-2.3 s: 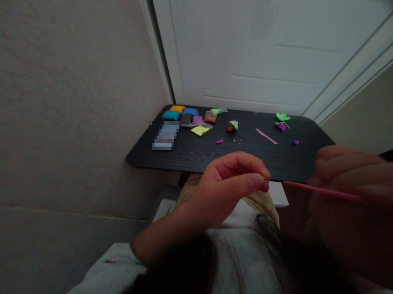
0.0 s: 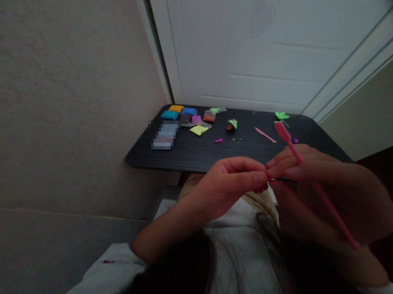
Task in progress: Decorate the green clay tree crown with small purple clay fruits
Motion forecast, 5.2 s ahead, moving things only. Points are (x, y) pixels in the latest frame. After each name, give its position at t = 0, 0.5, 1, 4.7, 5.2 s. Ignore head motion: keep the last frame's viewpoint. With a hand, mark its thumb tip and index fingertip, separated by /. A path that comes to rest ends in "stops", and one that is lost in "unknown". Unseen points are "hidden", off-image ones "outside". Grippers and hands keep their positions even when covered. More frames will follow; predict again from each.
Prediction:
pink clay sculpting tool with paddle tip: (314, 184) (322, 174) hidden hidden hidden
right hand: (281, 198)/(280, 179) (278, 189)/(301, 166) unknown

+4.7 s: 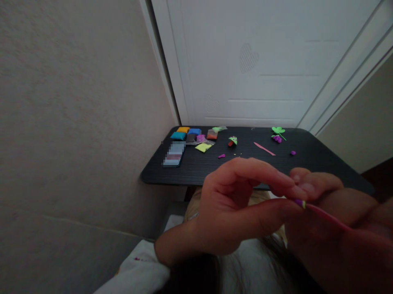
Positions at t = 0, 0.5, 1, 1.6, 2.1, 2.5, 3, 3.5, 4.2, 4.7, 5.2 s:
pink clay sculpting tool with paddle tip: (347, 229) (339, 225) (337, 231) (333, 233) (335, 231) (338, 229) (335, 229) (334, 229) (332, 229) (329, 229) (339, 227)
small purple clay fruit with yellow-green tip: (299, 203) (299, 201) (296, 206) (291, 207) (289, 204) (293, 204) (293, 204) (294, 205) (293, 205) stops
left hand: (304, 217)/(297, 190) (304, 217)/(299, 191) (300, 223)/(298, 194) (299, 219)/(297, 207) (292, 212)/(297, 197) (297, 218)/(289, 191) (295, 214)/(285, 186) (292, 215)/(283, 187) (296, 215)/(286, 187) (295, 219)/(288, 189) (292, 217)/(287, 186)

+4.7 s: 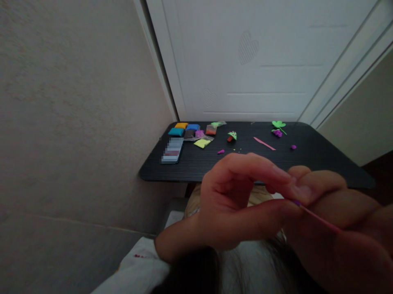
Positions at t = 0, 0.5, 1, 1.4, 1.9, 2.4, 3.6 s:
pink clay sculpting tool with paddle tip: (338, 230) hidden (340, 235) (340, 233) hidden (330, 216) (319, 197)
small purple clay fruit with yellow-green tip: (297, 203) (296, 202) (298, 206) (298, 207) (297, 207) (278, 184) (271, 174)
left hand: (300, 219)/(295, 188) (297, 217)/(292, 184) (300, 221)/(291, 187) (299, 219)/(293, 189) (297, 218)/(285, 189) (283, 194)/(268, 175) (273, 181)/(259, 167)

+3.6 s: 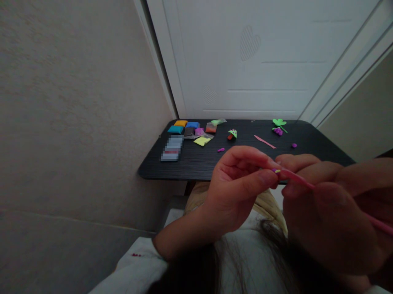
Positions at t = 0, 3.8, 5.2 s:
pink clay sculpting tool with paddle tip: (329, 196) (332, 203) (330, 182)
small purple clay fruit with yellow-green tip: (276, 171) hidden (280, 183)
right hand: (319, 190)/(332, 200) (306, 186)/(324, 190) (367, 193)/(324, 184)

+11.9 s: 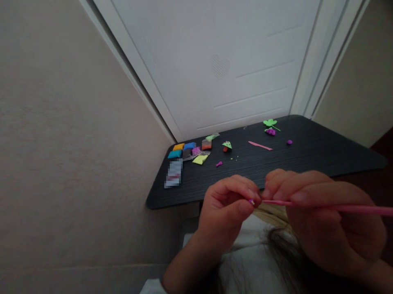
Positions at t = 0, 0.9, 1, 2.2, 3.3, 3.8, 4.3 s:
pink clay sculpting tool with paddle tip: hidden hidden (290, 166) (252, 158) (248, 164) stops
small purple clay fruit with yellow-green tip: (252, 202) (218, 168) (216, 168) (222, 179) (233, 185) (250, 190) (256, 181)
left hand: (254, 208)/(256, 204) (216, 170)/(219, 170) (215, 171)/(217, 170) (217, 175)/(222, 183) (230, 183)/(236, 189) (244, 188)/(252, 189) (237, 171)/(248, 174)

